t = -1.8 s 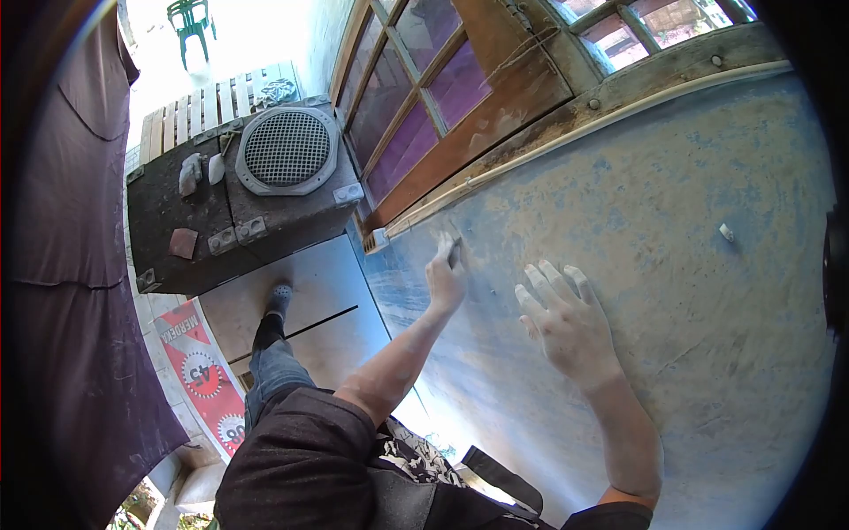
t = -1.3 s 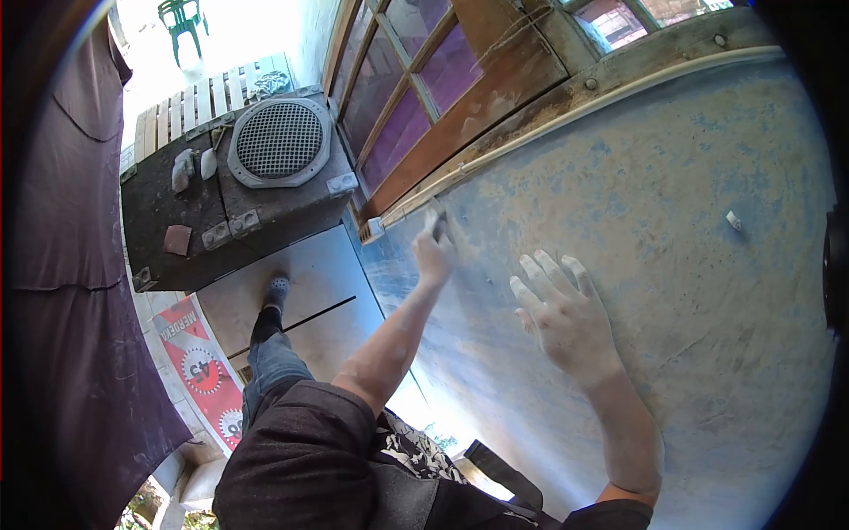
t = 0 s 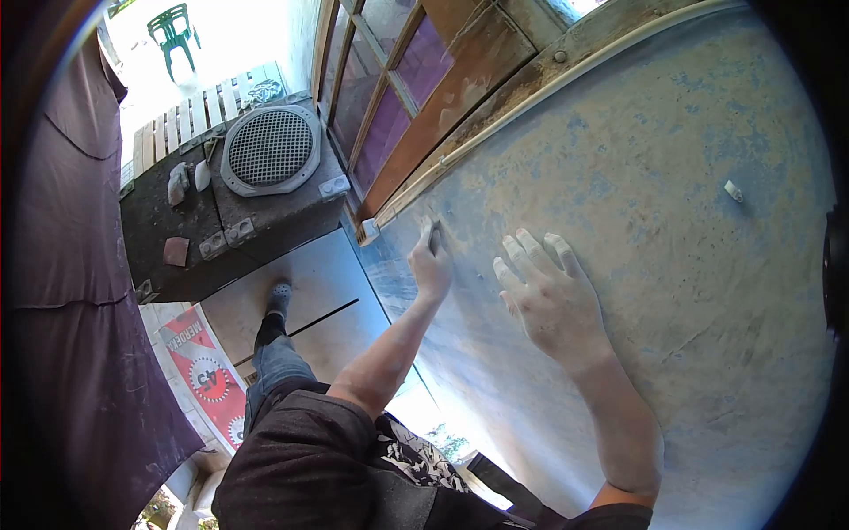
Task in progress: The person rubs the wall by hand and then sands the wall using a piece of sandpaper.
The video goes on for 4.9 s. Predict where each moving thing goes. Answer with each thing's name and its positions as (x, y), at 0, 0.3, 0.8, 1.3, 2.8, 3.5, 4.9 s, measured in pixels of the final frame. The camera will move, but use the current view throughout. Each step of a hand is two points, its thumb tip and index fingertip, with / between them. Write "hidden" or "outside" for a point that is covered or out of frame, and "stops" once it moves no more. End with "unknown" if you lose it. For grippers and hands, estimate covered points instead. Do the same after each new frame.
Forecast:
piece of sandpaper: (434, 236) (424, 218) (433, 227) (439, 232) (484, 227) (482, 224) (472, 234)
left hand: (433, 232)/(429, 216) (423, 213)/(419, 198) (432, 224)/(427, 210) (438, 230)/(430, 213) (482, 248)/(482, 218) (484, 241)/(477, 212) (478, 243)/(470, 219)

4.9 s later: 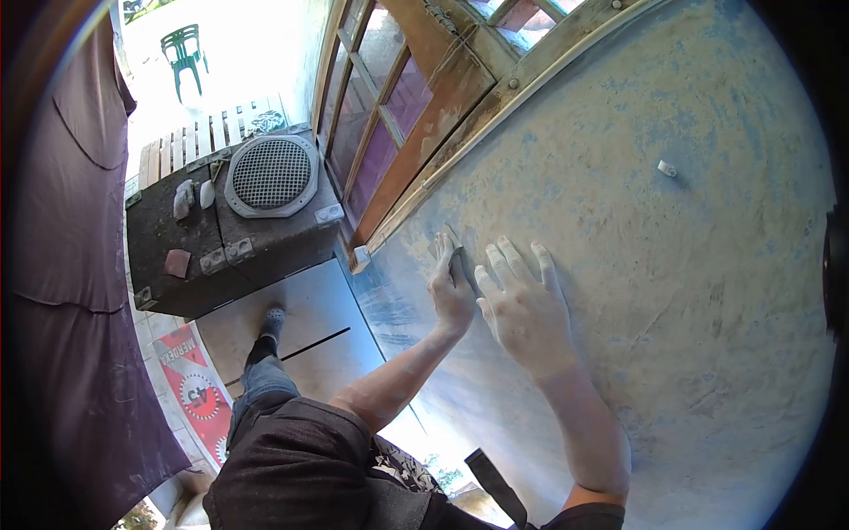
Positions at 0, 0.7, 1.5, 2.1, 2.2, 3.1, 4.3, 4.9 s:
piece of sandpaper: (451, 250) (445, 228) (501, 173) (506, 199) (508, 196) (532, 187) (582, 127) (546, 239)
left hand: (456, 258)/(449, 237) (452, 233)/(445, 216) (501, 189)/(507, 151) (528, 228)/(542, 192) (532, 211)/(534, 177) (535, 216)/(568, 179) (609, 184)/(618, 119) (559, 277)/(575, 238)
right hand: (484, 300)/(483, 269) (487, 298)/(487, 271) (554, 285)/(566, 269) (615, 300)/(639, 286) (616, 298)/(638, 285) (622, 298)/(633, 290) (623, 301)/(630, 291) (625, 307)/(627, 300)

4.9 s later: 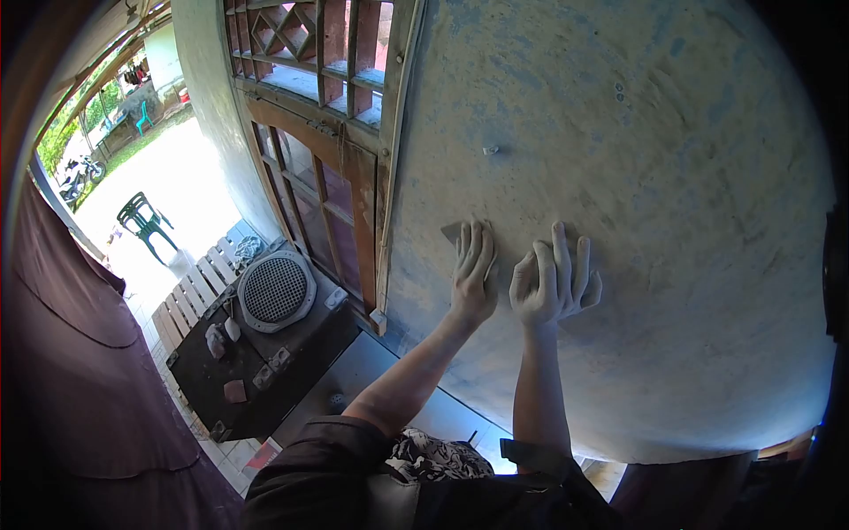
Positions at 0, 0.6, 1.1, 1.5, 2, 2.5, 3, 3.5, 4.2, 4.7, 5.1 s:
piece of sandpaper: (464, 238) (417, 231) (416, 221) (438, 151) (452, 127) (449, 97) (472, 90) (425, 148) (501, 189) (619, 109) (575, 113)
left hand: (490, 257)/(484, 225) (435, 238)/(417, 217) (437, 230)/(419, 206) (460, 180)/(458, 141) (458, 158)/(464, 118) (470, 135)/(478, 94) (480, 121)/(486, 75) (427, 175)/(438, 144) (457, 146)/(470, 122) (459, 19)/outside (453, 15)/outside
right hand: (537, 252)/(537, 245) (532, 254)/(533, 250) (532, 253)/(534, 249) (535, 257)/(533, 252) (524, 253)/(533, 250) (509, 252)/(535, 247) (530, 197)/(558, 158) (518, 198)/(542, 164) (498, 205)/(508, 180) (570, 123)/(595, 78) (524, 119)/(525, 74)

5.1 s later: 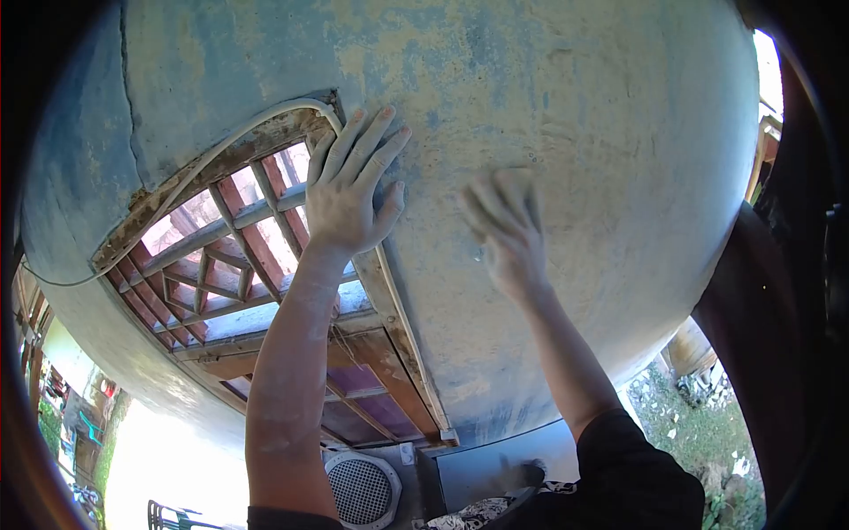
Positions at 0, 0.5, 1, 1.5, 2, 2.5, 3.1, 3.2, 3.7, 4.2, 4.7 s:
piece of sandpaper: (505, 189) (559, 179) (551, 182) (550, 200) (493, 210) (483, 199) (489, 159) (474, 179) (474, 195) (510, 193) (501, 189)
left hand: (390, 182)/(409, 131) (388, 179)/(403, 133) (379, 180)/(402, 137) (384, 188)/(401, 146) (387, 193)/(400, 149) (380, 196)/(399, 153) (368, 187)/(397, 152) (368, 188)/(396, 156) (369, 193)/(394, 157) (364, 187)/(391, 158) (362, 187)/(386, 156)
right hand: (475, 218)/(460, 190) (513, 201)/(510, 173) (521, 203)/(523, 177) (522, 213)/(530, 185) (457, 235)/(464, 200) (452, 228)/(451, 196) (457, 189)/(458, 159) (449, 212)/(447, 181) (455, 229)/(451, 195) (476, 227)/(465, 203) (475, 223)/(455, 202)

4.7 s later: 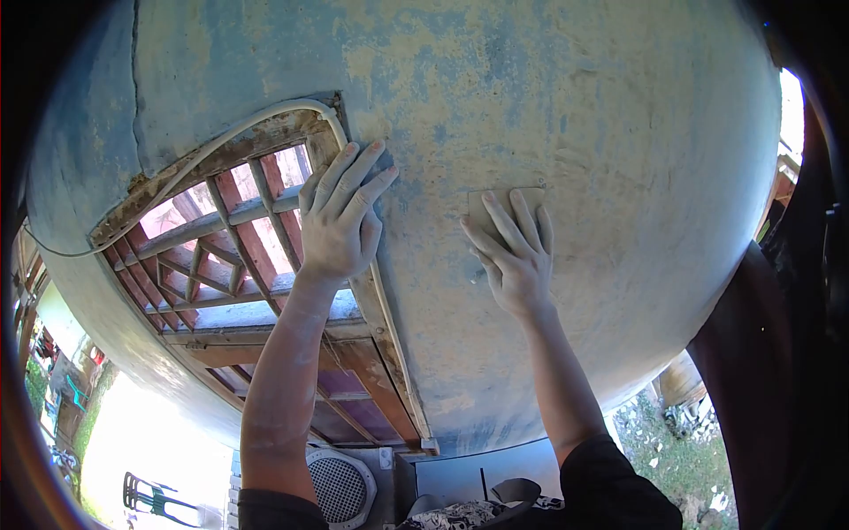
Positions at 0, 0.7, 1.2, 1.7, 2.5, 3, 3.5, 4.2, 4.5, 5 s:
piece of sandpaper: (507, 212) (522, 203) (531, 223) (504, 239) (501, 290) (514, 291) (547, 273) (599, 251) (527, 286) (572, 239)
left hand: (361, 197)/(389, 167) (357, 203)/(381, 169) (355, 206)/(371, 173) (352, 206)/(367, 176) (367, 233)/(372, 198) (367, 235)/(374, 198) (370, 239)/(375, 201) (382, 221)/(391, 187) (408, 209)/(408, 178) (407, 211)/(409, 178)
right hand: (476, 244)/(457, 221) (479, 240)/(485, 200) (497, 247)/(494, 215) (479, 269)/(472, 238) (467, 313)/(471, 287) (479, 310)/(478, 287) (510, 284)/(519, 263) (577, 260)/(589, 235) (496, 305)/(492, 280) (532, 251)/(542, 226)

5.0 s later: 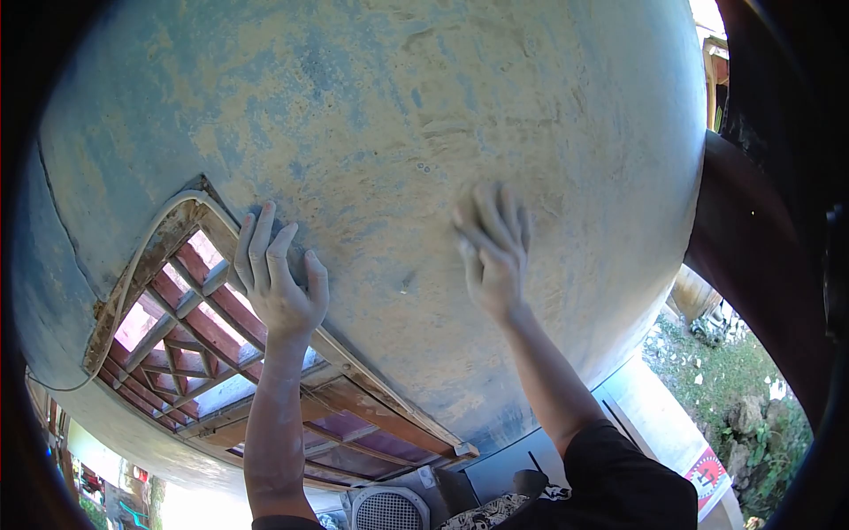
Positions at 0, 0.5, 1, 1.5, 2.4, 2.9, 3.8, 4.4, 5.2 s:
piece of sandpaper: (490, 208) (470, 211) (464, 220) (492, 175) (461, 205) (487, 164) (464, 187) (462, 207) (473, 193)
left hand: (303, 252)/(290, 222) (336, 212)/(338, 161) (343, 215)/(347, 170) (346, 218)/(348, 175) (346, 220)/(349, 179) (349, 222)/(351, 184) (351, 224)/(353, 188) (365, 233)/(363, 199) (366, 238)/(366, 216)
right hand: (452, 238)/(450, 209) (432, 239)/(427, 213) (433, 246)/(418, 228) (461, 204)/(455, 175) (445, 221)/(431, 196) (454, 202)/(435, 177) (448, 211)/(441, 180) (446, 226)/(432, 202) (464, 215)/(444, 188)

